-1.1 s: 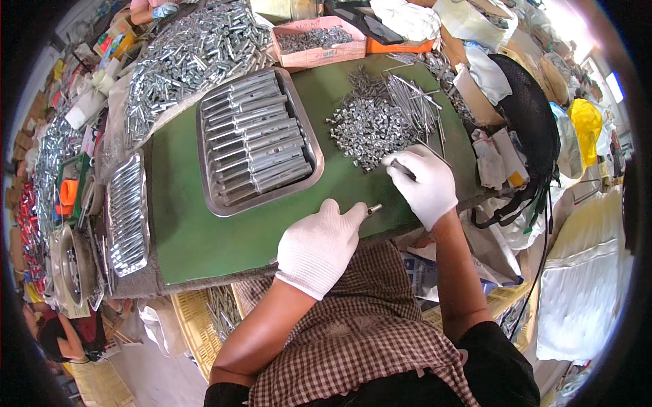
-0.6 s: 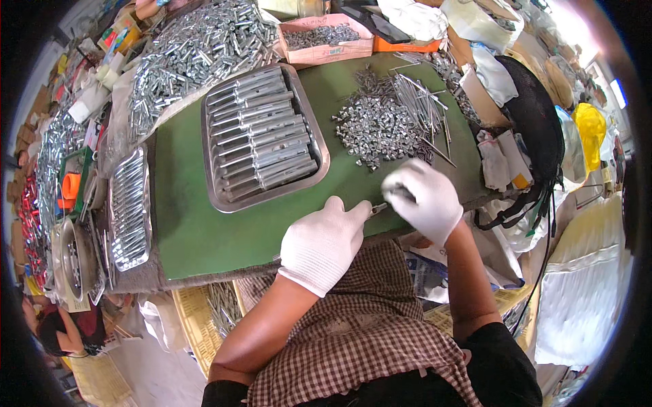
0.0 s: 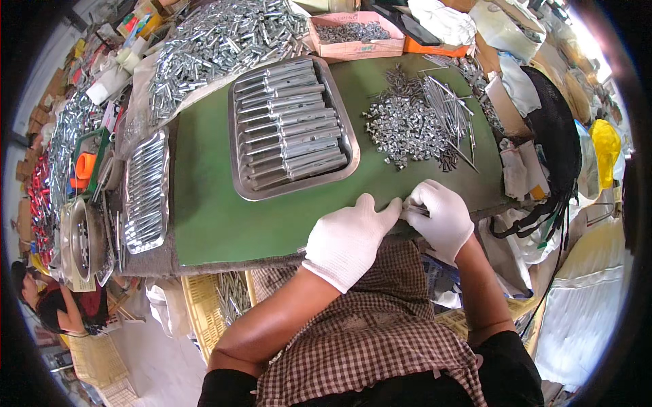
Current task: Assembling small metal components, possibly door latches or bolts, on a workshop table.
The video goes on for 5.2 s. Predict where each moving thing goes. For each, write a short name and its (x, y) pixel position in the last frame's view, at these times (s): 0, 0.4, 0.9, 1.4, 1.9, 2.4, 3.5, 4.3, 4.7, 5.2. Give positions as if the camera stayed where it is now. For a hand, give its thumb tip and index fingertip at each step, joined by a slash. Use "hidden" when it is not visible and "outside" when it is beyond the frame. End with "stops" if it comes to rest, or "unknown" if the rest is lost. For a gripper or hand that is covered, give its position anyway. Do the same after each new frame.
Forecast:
metal latch bolt tube: (400, 213) (399, 208) (359, 232) (326, 252) hidden hidden hidden hidden hidden hidden
metal latch bolt tube: hidden hidden hidden hidden (314, 139) (329, 142) (385, 202) (386, 211) stops
small metal driver tool: (418, 210) (445, 181) (440, 197) (446, 180) (406, 194) (416, 211) (424, 197) (407, 103) (415, 207) (420, 207)
left hand: (377, 223)/(391, 204) (379, 221)/(390, 203) (385, 222)/(382, 211) (323, 264)/(314, 250) (306, 151)/(303, 137) (327, 160)/(328, 132) (375, 214)/(387, 198) (370, 220)/(377, 208) stops
right hand: (404, 214)/(413, 205) (460, 159)/(441, 193) (455, 172)/(427, 211) (461, 159)/(440, 183) (413, 163)/(390, 153) (418, 177)/(395, 167) (404, 201)/(400, 196) (404, 110)/(410, 109) (399, 212)/(400, 202) (402, 206)/(406, 201)

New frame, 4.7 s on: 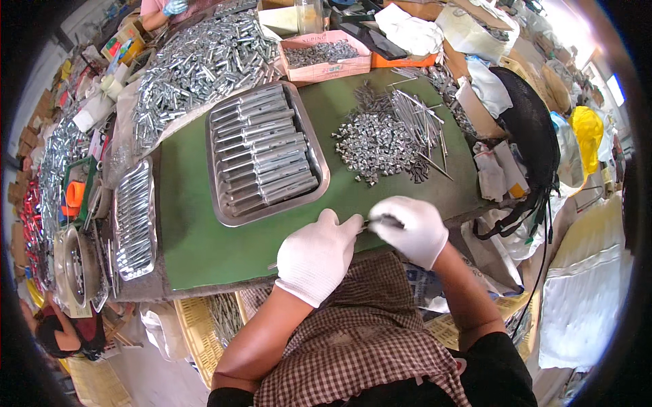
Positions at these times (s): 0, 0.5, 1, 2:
small metal driver tool: (390, 221) (395, 220) (392, 184) (391, 226)
right hand: (375, 228)/(375, 218) (378, 221)/(381, 216) (383, 184)/(389, 182) (379, 228)/(380, 221)

